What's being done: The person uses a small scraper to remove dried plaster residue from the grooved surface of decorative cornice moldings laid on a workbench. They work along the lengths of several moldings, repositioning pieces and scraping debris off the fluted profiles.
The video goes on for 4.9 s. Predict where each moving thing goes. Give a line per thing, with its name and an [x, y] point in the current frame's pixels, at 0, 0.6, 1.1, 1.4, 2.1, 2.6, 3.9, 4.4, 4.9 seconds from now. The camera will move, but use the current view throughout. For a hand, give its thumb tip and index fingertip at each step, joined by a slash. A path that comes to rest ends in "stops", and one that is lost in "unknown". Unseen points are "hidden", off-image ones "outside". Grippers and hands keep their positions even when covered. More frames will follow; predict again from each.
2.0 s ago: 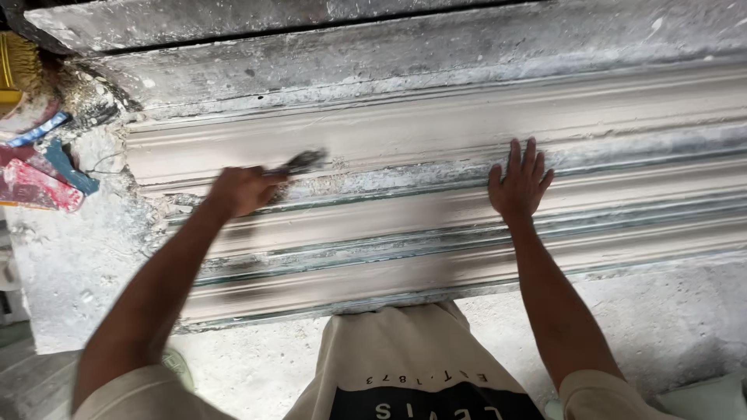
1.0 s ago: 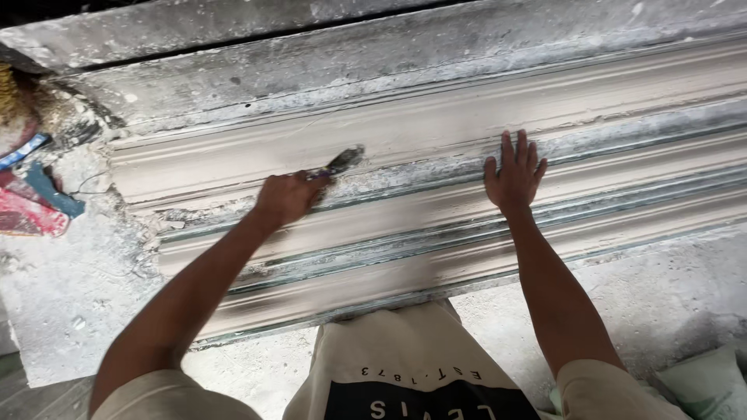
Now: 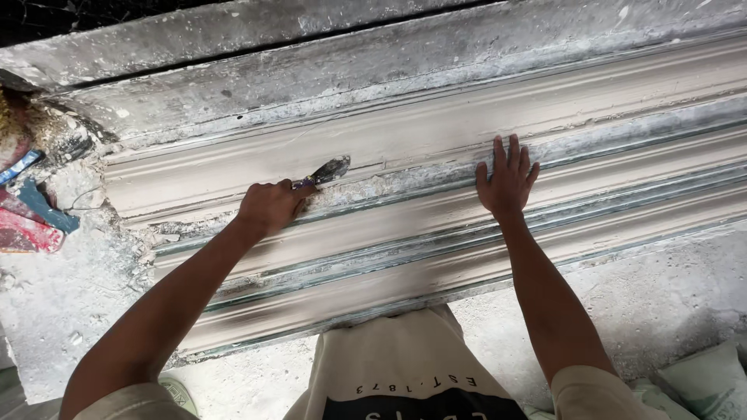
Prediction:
small metal scraper with purple handle: [314, 180] [364, 168] [361, 171] [390, 165] [397, 164] [402, 159] [422, 157] [439, 153] [465, 145]
left hand: [321, 201]/[331, 186] [346, 188]/[355, 178] [351, 191]/[362, 180] [367, 184]/[377, 176] [373, 184]/[383, 178] [386, 180]/[394, 170] [421, 175]/[425, 165] [438, 173]/[443, 160] [458, 164]/[463, 153]
right hand: [481, 163]/[498, 134] [478, 164]/[497, 134] [480, 164]/[498, 135] [480, 166]/[497, 137] [479, 165]/[497, 135] [475, 162]/[493, 134] [576, 137]/[594, 109] [572, 142]/[593, 111] [564, 144]/[589, 112]

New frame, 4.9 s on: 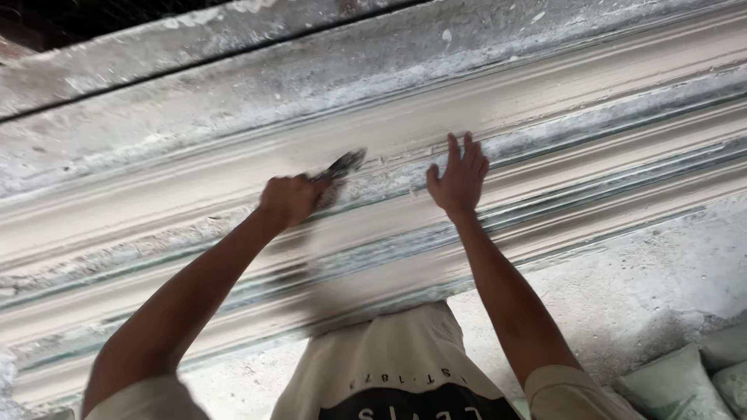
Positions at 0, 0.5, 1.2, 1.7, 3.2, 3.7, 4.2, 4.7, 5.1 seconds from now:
small metal scraper with purple handle: [330, 173] [363, 161] [354, 168] [390, 160] [483, 133] [495, 131] [506, 126] [511, 123] [560, 108]
left hand: [322, 193]/[332, 180] [351, 188]/[358, 176] [360, 186]/[367, 175] [382, 183]/[388, 173] [476, 156]/[481, 145] [486, 150]/[491, 139] [497, 147]/[498, 137] [505, 144]/[506, 135] [548, 127]/[553, 122]
right hand: [435, 165]/[453, 132] [515, 140]/[534, 111] [526, 139]/[544, 108] [526, 141]/[544, 109] [639, 109]/[664, 78] [632, 113]/[649, 81] [635, 112]/[650, 79] [632, 114]/[647, 83] [631, 114]/[653, 83]

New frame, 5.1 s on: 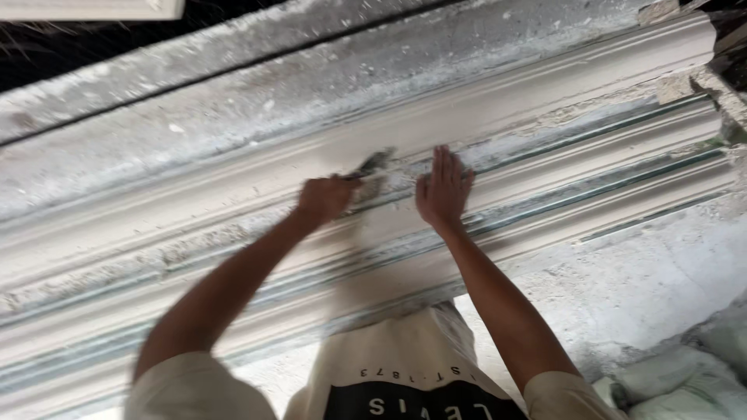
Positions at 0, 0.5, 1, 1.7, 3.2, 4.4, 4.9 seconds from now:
small metal scraper with purple handle: [360, 171] [369, 176] [402, 167] [477, 141] [474, 144] [549, 120] [608, 104]
left hand: [347, 191]/[358, 184] [363, 195]/[369, 184] [395, 188]/[402, 177] [469, 162]/[474, 155] [483, 159]/[483, 154] [550, 137]/[553, 131] [613, 123]/[613, 116]
right hand: [423, 177]/[437, 147] [538, 139]/[549, 111] [534, 145]/[544, 115] [537, 143]/[549, 116] [649, 99]/[679, 66] stops

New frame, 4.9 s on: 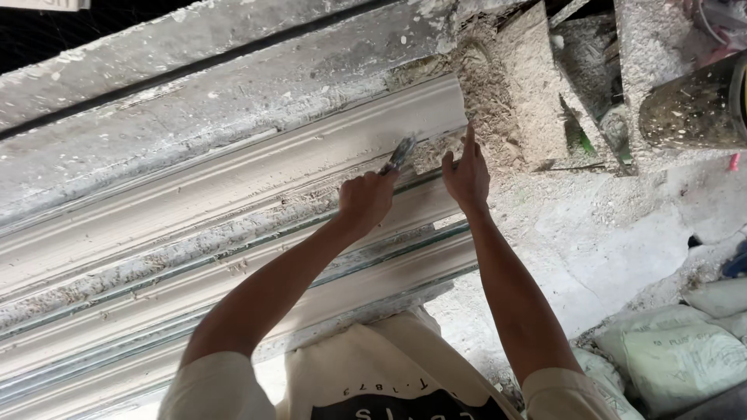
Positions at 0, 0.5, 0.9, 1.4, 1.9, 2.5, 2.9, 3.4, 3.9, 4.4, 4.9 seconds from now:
small metal scraper with purple handle: [393, 162] [452, 143] [436, 152] [214, 305] outside outside outside outside outside outside outside
left hand: [396, 183]/[402, 174] [439, 171]/[439, 163] [428, 173]/[435, 162] [233, 323]/[207, 316] outside outside outside outside outside outside outside
right hand: [448, 152]/[474, 117] [455, 150]/[476, 121] [465, 144]/[476, 117] [399, 167]/[391, 151] [123, 389]/[118, 387] outside/[19, 415] outside outside outside outside outside

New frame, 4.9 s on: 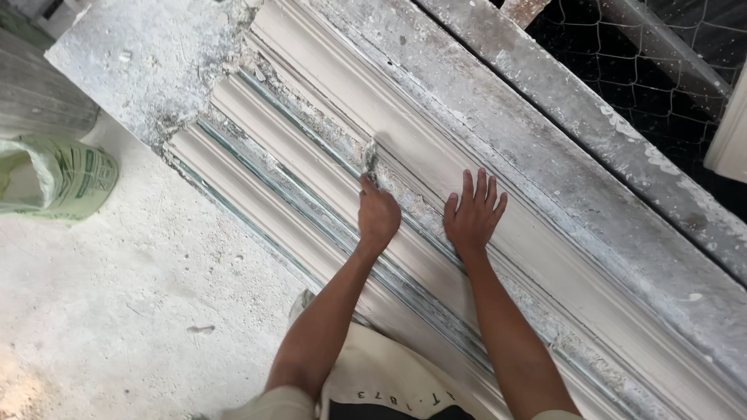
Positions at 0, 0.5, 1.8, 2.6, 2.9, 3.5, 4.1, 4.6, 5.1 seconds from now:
small metal scraper with purple handle: [368, 169] [328, 121] [278, 80] [349, 167] [359, 159] [411, 200] [419, 202] [489, 266] [568, 333]
left hand: [383, 192]/[357, 176] [351, 146]/[334, 138] [298, 94]/[278, 84] [322, 174]/[337, 170] [339, 163]/[350, 163] [388, 201]/[398, 203] [393, 209]/[405, 205] [468, 268]/[473, 260] [547, 337]/[546, 334]
right hand: [455, 196]/[468, 173] [455, 196]/[468, 172] [438, 226]/[461, 212] [415, 303]/[439, 293] [412, 304]/[437, 293] [409, 301]/[435, 290] [470, 364]/[493, 358] [483, 364]/[507, 356] [523, 390]/[547, 385]

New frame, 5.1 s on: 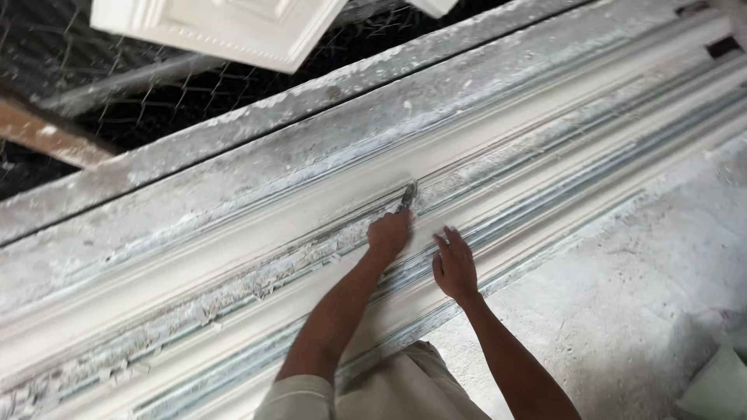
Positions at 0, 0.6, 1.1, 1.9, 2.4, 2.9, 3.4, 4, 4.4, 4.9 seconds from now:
small metal scraper with purple handle: [405, 202] [388, 208] [424, 200] [448, 190] [466, 175] [458, 244] [465, 295] [505, 228] [485, 193] [424, 198]
left hand: [402, 219]/[403, 217] [380, 227]/[383, 218] [422, 217]/[422, 202] [444, 204]/[445, 195] [461, 190]/[462, 184] [477, 259]/[463, 249] [488, 302]/[468, 306] [522, 237]/[503, 237] [493, 206]/[482, 204] [423, 217]/[425, 205]
right hand: [436, 256]/[436, 236] [520, 246]/[518, 243] [541, 197]/[542, 184] [546, 200]/[546, 183] [537, 205]/[539, 186] [515, 190]/[504, 185] [482, 249]/[478, 254] [548, 177]/[546, 180] [583, 162]/[578, 143] [594, 163]/[589, 146]

